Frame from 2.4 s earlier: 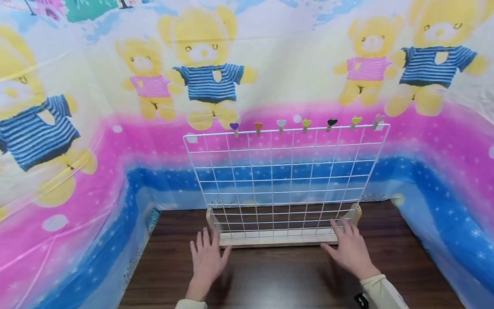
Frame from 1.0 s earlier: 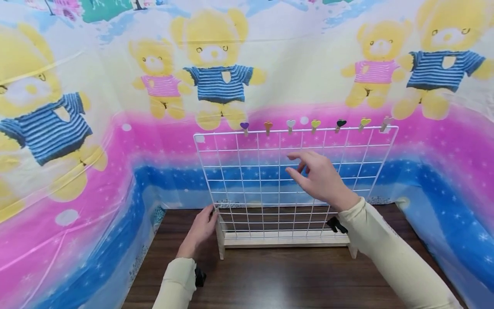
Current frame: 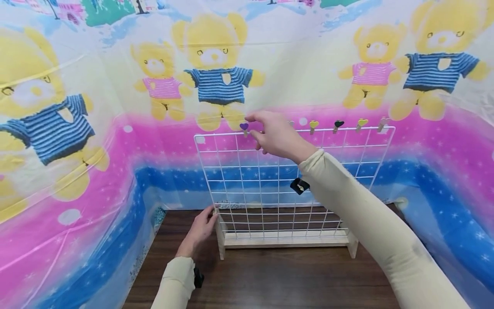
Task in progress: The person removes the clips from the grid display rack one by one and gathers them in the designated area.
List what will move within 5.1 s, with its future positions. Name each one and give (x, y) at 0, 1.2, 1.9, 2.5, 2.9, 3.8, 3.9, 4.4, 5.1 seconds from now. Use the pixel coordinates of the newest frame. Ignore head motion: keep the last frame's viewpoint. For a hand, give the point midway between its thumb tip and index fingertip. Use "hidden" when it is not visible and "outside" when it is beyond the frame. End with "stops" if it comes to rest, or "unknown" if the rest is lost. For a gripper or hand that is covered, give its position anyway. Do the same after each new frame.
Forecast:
purple heart clip: (244, 128) (244, 128) (248, 142) (260, 177) (263, 205) (264, 255) (264, 258) (260, 270) (260, 275)
right hand: (241, 129) (238, 130) (244, 142) (255, 175) (256, 203) (257, 250) (257, 254) (254, 263) (254, 267)

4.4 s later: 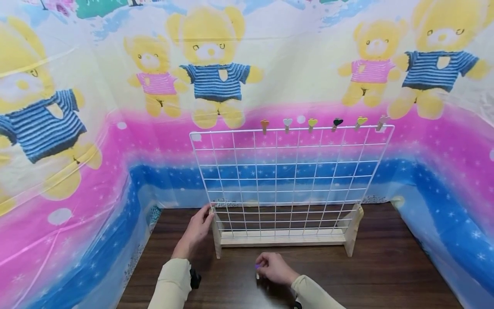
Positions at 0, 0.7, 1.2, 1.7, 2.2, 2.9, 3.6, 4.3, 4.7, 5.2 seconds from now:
right hand: (251, 262) (250, 266) (250, 265) (250, 264) (255, 254) (264, 219) (264, 183) (259, 138) (256, 127) (254, 127)

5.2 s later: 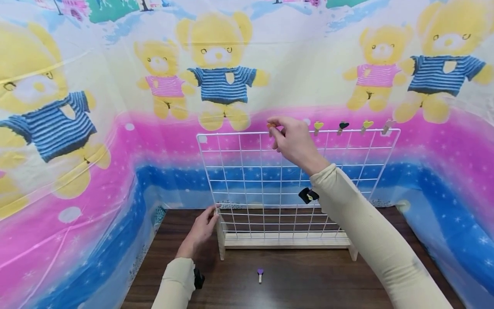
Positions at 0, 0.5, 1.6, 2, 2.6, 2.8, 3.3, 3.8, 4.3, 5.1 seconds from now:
orange heart clip: (271, 128) (270, 130) (275, 159) (278, 179) (280, 209) (281, 216) (282, 230) (282, 246) (279, 261) (274, 281)
right hand: (261, 129) (261, 131) (267, 159) (270, 177) (271, 205) (272, 212) (273, 226) (273, 240) (271, 255) (266, 272)

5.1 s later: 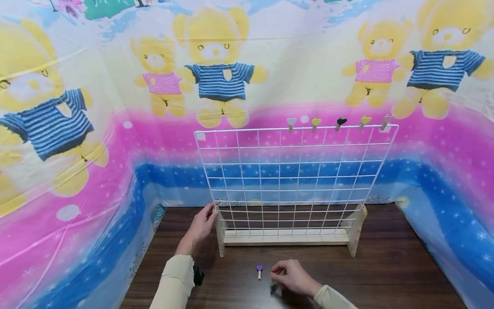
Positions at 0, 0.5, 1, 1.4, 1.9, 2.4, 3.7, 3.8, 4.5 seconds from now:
orange heart clip: (272, 277) (268, 289) (267, 288) (268, 280) stops
right hand: (265, 268) (261, 279) (260, 279) (261, 272) (262, 269) (263, 269) (269, 224) (271, 217) (287, 152)

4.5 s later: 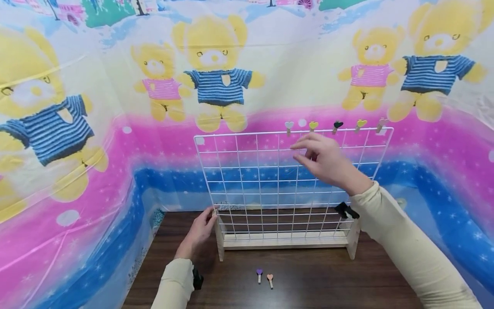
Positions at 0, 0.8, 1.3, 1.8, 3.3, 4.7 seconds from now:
white heart clip: (289, 126) (289, 126) (290, 128) (289, 129) (303, 160) (310, 198)
right hand: (285, 154) (279, 126) (279, 129) (279, 131) (292, 159) (300, 194)

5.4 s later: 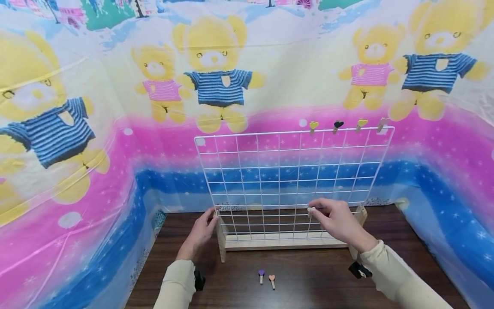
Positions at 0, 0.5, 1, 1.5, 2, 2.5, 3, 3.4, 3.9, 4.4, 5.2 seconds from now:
white heart clip: (310, 211) (309, 219) (309, 227) (304, 244) (298, 260) (294, 268) (292, 271) stops
right hand: (301, 207) (299, 214) (299, 221) (294, 236) (289, 252) (286, 260) stops

